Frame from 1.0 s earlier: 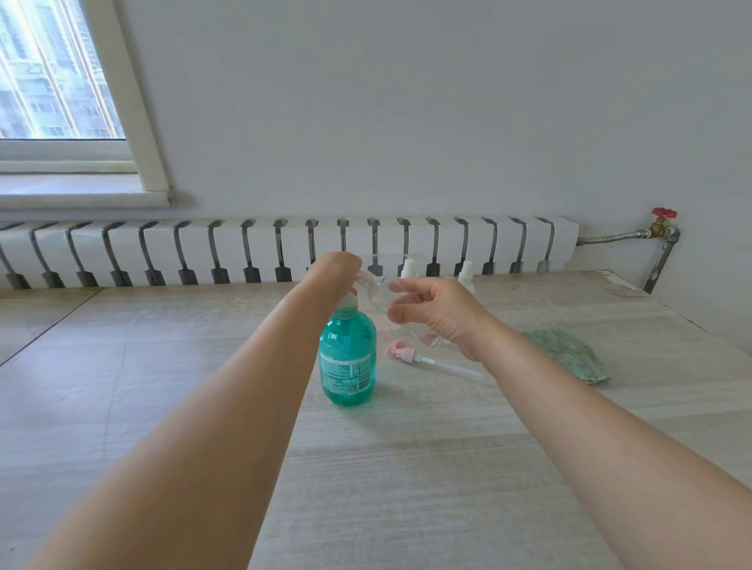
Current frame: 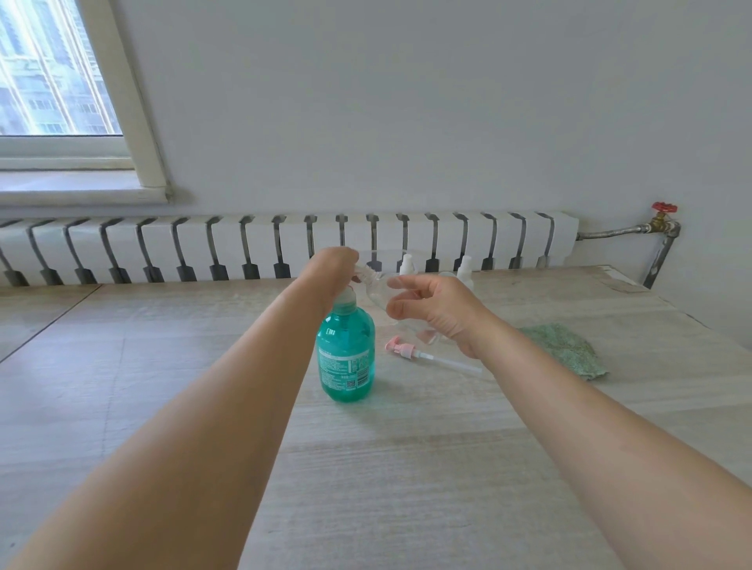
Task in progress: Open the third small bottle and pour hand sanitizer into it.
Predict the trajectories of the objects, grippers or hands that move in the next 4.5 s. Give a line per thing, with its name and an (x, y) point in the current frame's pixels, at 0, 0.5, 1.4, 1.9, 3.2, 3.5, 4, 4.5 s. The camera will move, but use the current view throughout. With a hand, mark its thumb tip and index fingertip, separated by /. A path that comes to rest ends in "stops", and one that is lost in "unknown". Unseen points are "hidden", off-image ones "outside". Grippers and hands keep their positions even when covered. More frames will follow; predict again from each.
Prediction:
left hand: (352, 253)/(355, 260) (360, 267)/(362, 274) (351, 253)/(354, 260) (361, 266)/(362, 269) (358, 265)/(356, 270) (353, 273)/(356, 284) (354, 254)/(357, 262) (355, 263)/(360, 270)

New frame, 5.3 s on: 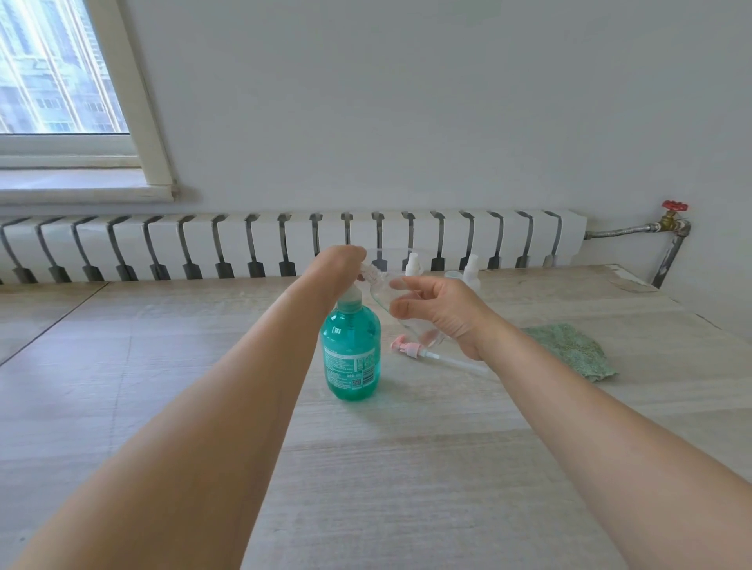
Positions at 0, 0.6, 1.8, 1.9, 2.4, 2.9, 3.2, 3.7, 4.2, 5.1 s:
left hand: (357, 250)/(358, 265) (362, 276)/(359, 272) (367, 266)/(366, 273) (370, 268)/(370, 276) (368, 251)/(364, 265) (364, 260)/(369, 273) (363, 267)/(367, 277) (366, 253)/(362, 269) (361, 266)/(368, 280) (363, 256)/(363, 265)

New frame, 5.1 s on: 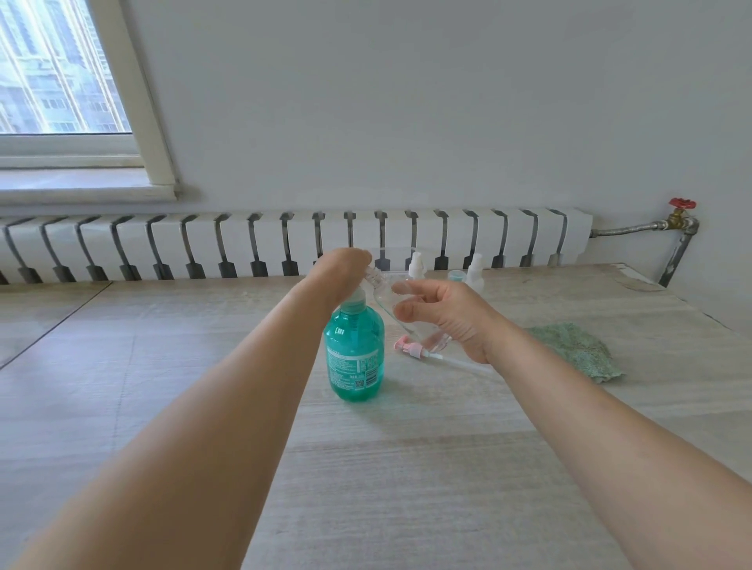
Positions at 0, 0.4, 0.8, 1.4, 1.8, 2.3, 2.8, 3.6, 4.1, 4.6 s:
left hand: (366, 256)/(366, 265) (364, 266)/(365, 281) (365, 250)/(371, 265) (368, 264)/(373, 273) stops

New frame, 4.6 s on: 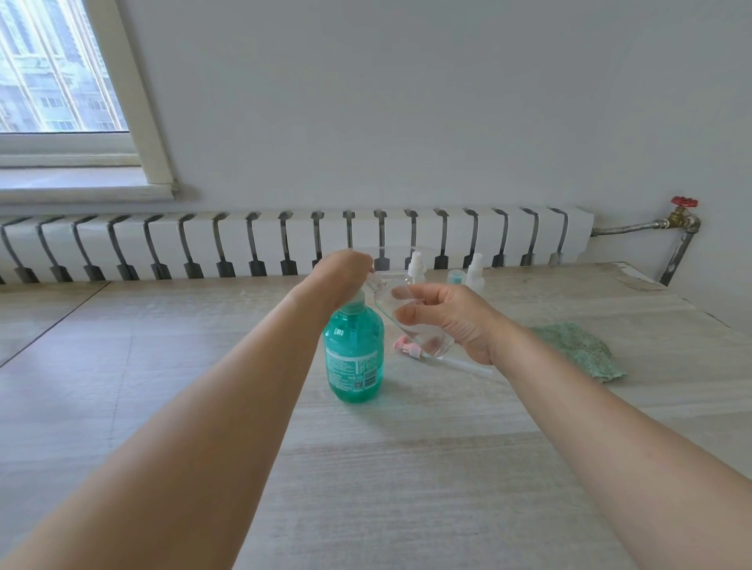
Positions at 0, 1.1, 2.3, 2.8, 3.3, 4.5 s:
right hand: (392, 315)/(388, 293) (391, 319)/(384, 302) (391, 307)/(388, 321) (385, 307)/(386, 317) (386, 303)/(388, 289) (388, 310)/(385, 290)

